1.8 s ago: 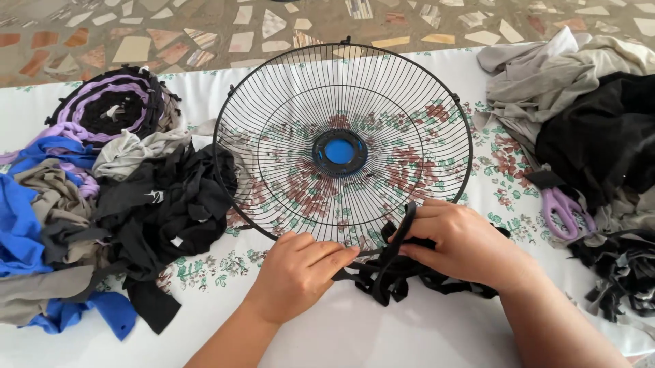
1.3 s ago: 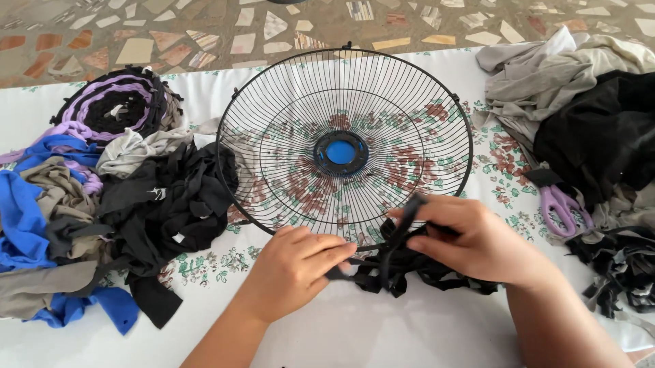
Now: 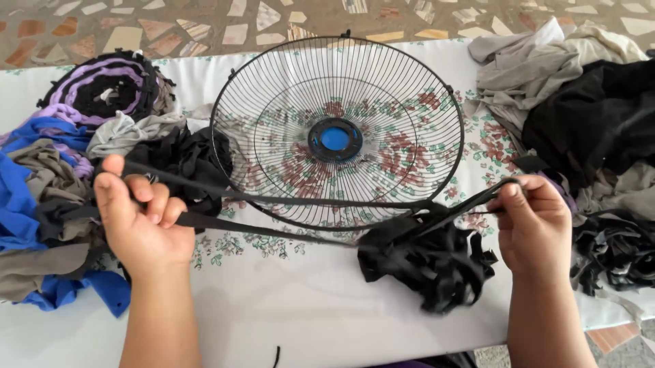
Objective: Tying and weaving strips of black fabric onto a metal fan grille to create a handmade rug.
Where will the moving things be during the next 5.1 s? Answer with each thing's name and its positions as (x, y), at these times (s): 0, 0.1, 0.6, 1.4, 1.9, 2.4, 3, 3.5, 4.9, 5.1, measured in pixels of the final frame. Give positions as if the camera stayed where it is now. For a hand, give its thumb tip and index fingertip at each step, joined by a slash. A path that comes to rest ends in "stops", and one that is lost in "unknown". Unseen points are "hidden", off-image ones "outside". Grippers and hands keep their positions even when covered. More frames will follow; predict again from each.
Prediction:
tangled bundle of black fabric strips: (425, 261) (429, 264) (429, 264) (372, 269) (281, 315) (285, 300) stops
long black fabric strip: (307, 201) (311, 191) (283, 211) (453, 200) (491, 196) (475, 217) (365, 147) (404, 155) (273, 124) (226, 192)
loose black fabric strip: hidden hidden hidden hidden hidden hidden hidden hidden (377, 145) (359, 166)
left hand: (99, 179)/(117, 168) (101, 182)/(118, 169) (160, 182)/(176, 189) (346, 283)/(357, 248) (306, 310)/(309, 277) (397, 283)/(389, 207) (345, 152)/(363, 153) (316, 227)/(323, 220) (181, 113)/(200, 101) (99, 119)/(141, 121)
right hand: (511, 187)/(516, 185) (532, 182)/(538, 184) (473, 233)/(459, 211) (518, 201)/(508, 194) (645, 165)/(635, 154) (541, 170)/(508, 129) (408, 146)/(403, 128) (606, 18)/(574, 48) (397, 142)/(402, 135) (408, 143)/(411, 138)

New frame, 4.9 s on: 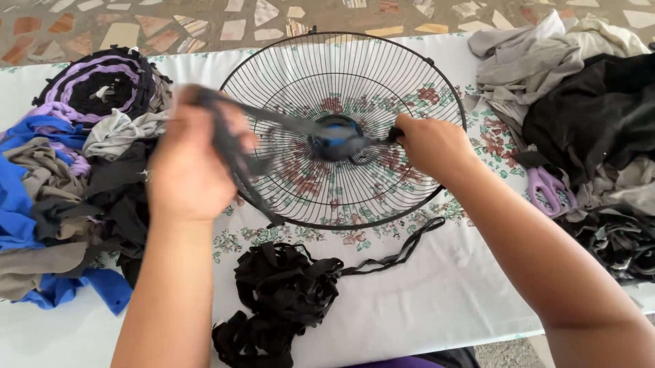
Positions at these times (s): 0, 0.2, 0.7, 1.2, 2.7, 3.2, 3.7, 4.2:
long black fabric strip: (276, 121) (229, 188) (286, 162) (283, 194) (323, 160) (346, 100) (387, 133) (354, 161)
loose black fabric strip: (379, 143) (361, 163) (399, 154) (456, 113) (354, 299) stops
left hand: (187, 108)/(205, 97) (107, 114)/(147, 116) (311, 165)/(300, 154) (300, 212)/(282, 176) (208, 106)/(202, 94) (329, 98)/(335, 77) (329, 143)/(323, 164) (332, 123)/(347, 139)
right hand: (399, 139)/(404, 133) (409, 141)/(413, 136) (347, 193)/(331, 183) (469, 56)/(472, 56) (460, 118)/(455, 105) (375, 109)/(367, 124) (473, 44)/(471, 69) (378, 128)/(368, 118)

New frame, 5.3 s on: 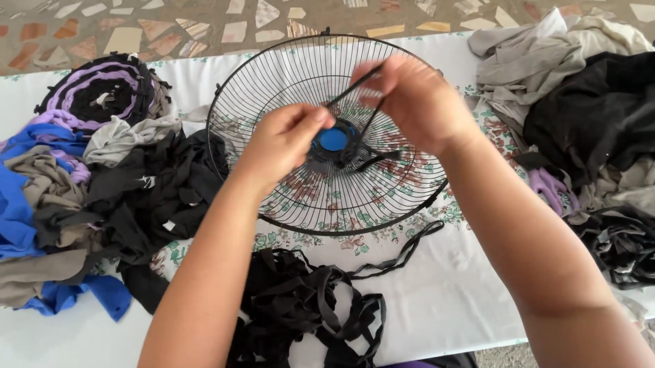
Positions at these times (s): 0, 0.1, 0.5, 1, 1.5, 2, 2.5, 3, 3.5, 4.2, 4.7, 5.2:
long black fabric strip: (353, 112) (347, 106) (331, 163) (349, 130) (358, 116) (343, 114) (373, 87) (343, 154) (328, 145) (307, 135) (315, 136) (312, 139)
left hand: (322, 112)/(330, 125) (293, 121)/(302, 140) (293, 122)/(300, 136) (332, 108)/(338, 124) (338, 109)/(349, 123) (223, 88)/(229, 114) (323, 111)/(330, 133) (197, 57)/(207, 84) (387, 253)/(389, 221) (341, 249)/(344, 237) (344, 244)/(352, 229) (347, 245)/(351, 232)
right hand: (392, 63)/(391, 82) (460, 21)/(456, 54) (392, 86)/(400, 76) (371, 131)/(362, 144) (399, 111)/(384, 127) (514, 66)/(509, 90) (455, 51)/(447, 64) (460, 57)/(451, 60) (401, 114)/(390, 107) (408, 85)/(403, 63) (417, 97)/(401, 93) (379, 153)/(373, 150)

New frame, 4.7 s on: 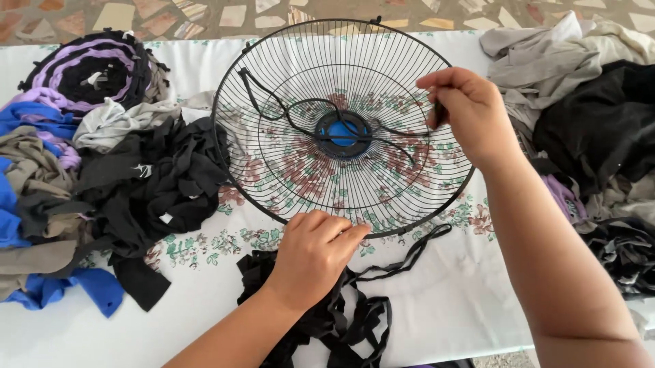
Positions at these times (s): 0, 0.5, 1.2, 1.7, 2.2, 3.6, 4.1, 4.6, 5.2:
long black fabric strip: (327, 128) (325, 132) (326, 130) (329, 136) (325, 132) (333, 137) (335, 136) (340, 137) (340, 149)
left hand: (357, 242)/(367, 227) (360, 244)/(366, 230) (363, 244)/(361, 224) (350, 248)/(349, 234) (358, 246)/(358, 237) (357, 245)/(358, 230) (358, 242)/(361, 244) (365, 250)/(369, 247) (365, 214)/(357, 215)
right hand: (438, 91)/(421, 86) (394, 148)/(388, 145) (397, 165)/(392, 153) (418, 153)/(410, 141) (407, 158)/(402, 150) (387, 246)/(367, 230) (386, 244)/(362, 228) (398, 235)/(362, 206) (396, 245)/(372, 230)

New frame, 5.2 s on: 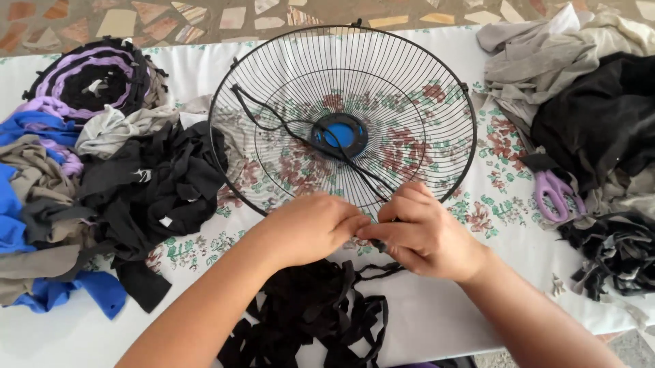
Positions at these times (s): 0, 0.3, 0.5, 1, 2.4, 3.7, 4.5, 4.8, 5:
long black fabric strip: (333, 153) (333, 155) (333, 155) (346, 186) (330, 157) (323, 159) stops
left hand: (358, 217)/(351, 218) (376, 224)/(386, 226) (374, 224)/(382, 226) (332, 147)/(343, 145) (384, 211)/(396, 207) (392, 233)/(391, 210) (381, 218)/(388, 217) (381, 220)/(388, 219) (386, 223)/(393, 220)
right hand: (388, 248)/(363, 234) (384, 250)/(369, 236) (383, 251)/(363, 237) (384, 222)/(384, 221) (400, 221)/(400, 209) (410, 229)/(411, 222) (401, 227)/(401, 214) (404, 238)/(397, 224) (401, 224)/(403, 215)

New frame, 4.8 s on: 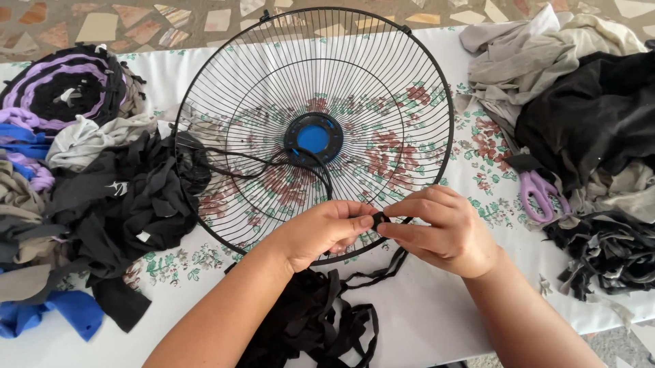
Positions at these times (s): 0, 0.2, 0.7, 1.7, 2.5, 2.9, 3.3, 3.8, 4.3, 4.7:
round black wire fan grille: (313, 139) (313, 140) (312, 143) (331, 146) (320, 127) (316, 130) (321, 127) (318, 124) stops
long black fabric strip: (309, 164) (309, 165) (317, 174) (341, 120) (314, 126) (327, 130) (337, 131) (315, 124) (339, 141) (342, 133)
left hand: (371, 221)/(378, 220) (376, 225)/(384, 221) (367, 207)/(366, 209) (300, 135)/(294, 144) (322, 200)/(332, 198) (354, 237)/(361, 246) (338, 232)/(349, 241) (313, 235)/(322, 237) (349, 264)/(342, 269) (355, 269)/(343, 254)
right hand: (394, 241)/(386, 228) (391, 226)/(393, 217) (429, 266)/(421, 258) (441, 171)/(443, 162) (361, 259)/(342, 229) (365, 227)/(358, 207) (385, 213)/(389, 206) (377, 225)/(360, 211) (376, 221)/(366, 212) (359, 227)/(366, 237)

